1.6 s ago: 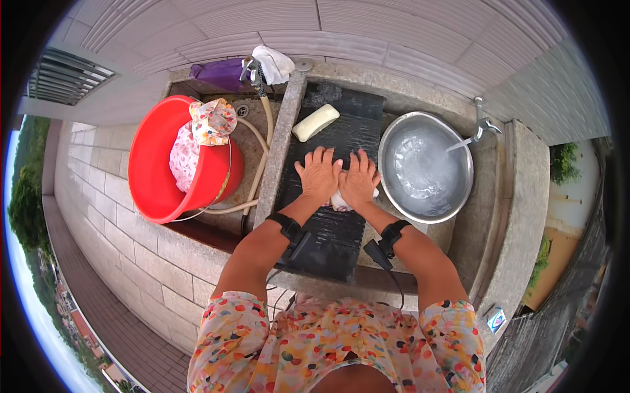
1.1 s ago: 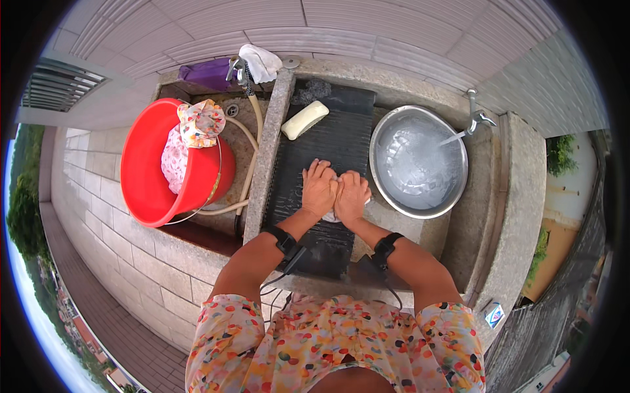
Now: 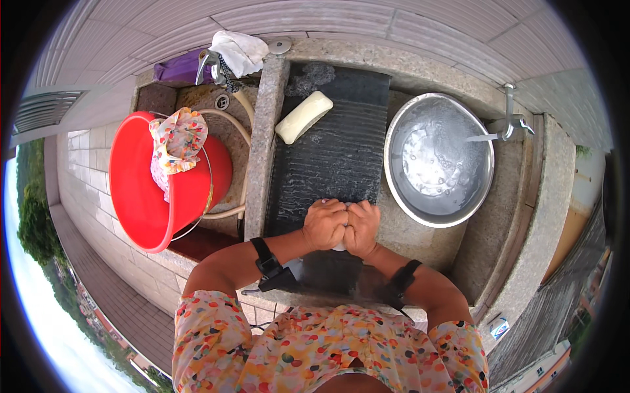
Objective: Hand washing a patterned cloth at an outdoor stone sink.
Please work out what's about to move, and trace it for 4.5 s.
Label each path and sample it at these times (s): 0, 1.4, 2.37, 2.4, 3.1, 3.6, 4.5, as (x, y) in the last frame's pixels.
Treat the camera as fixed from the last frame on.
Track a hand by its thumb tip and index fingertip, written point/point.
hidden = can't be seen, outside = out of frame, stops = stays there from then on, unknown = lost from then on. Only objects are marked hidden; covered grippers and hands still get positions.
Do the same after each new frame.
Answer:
white and red checkered cloth: (342, 232) (476, 206) (438, 156) (433, 157) (435, 166) (506, 185) (452, 173)
left hand: (342, 222)/(340, 221) (497, 191)/(507, 194) (409, 148)/(419, 138) (406, 153)/(415, 145) (405, 161)/(407, 155) (493, 192)/(508, 158) (464, 201)/(476, 191)
right hand: (345, 222)/(345, 219) (458, 203)/(471, 181) (454, 181)/(462, 176) (447, 185)/(453, 178) (463, 186)/(461, 177) (512, 194)/(520, 175) (455, 161)/(428, 161)

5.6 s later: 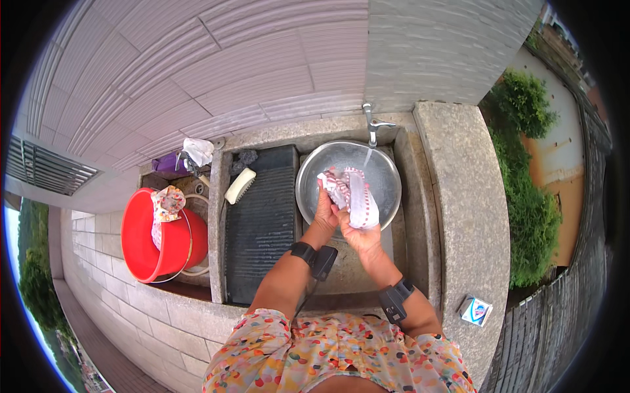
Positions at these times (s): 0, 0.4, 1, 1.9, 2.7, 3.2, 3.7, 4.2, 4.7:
white and red checkered cloth: (352, 196) (344, 204) (339, 237) (353, 205) (338, 231) (334, 242) (352, 237) (372, 232) (379, 227)
chrome faucet lever handle: (383, 125) (383, 125) (383, 125) (383, 125) (383, 125) (383, 125) (383, 125) (385, 126) (371, 130)
left hand: (319, 177)/(341, 171) (344, 178)/(343, 172) (343, 217)/(336, 211) (330, 160)/(344, 169) (348, 205)/(340, 210) (348, 216)/(340, 217) (363, 206)/(348, 213) (395, 149)/(390, 124) (366, 147)/(364, 145)
right hand: (368, 196)/(354, 185) (353, 197)/(340, 201) (328, 236)/(342, 226) (391, 199)/(349, 200) (329, 243)/(353, 221) (324, 250)/(344, 229) (320, 238)/(341, 222) (361, 236)/(360, 232) (372, 229)/(369, 226)

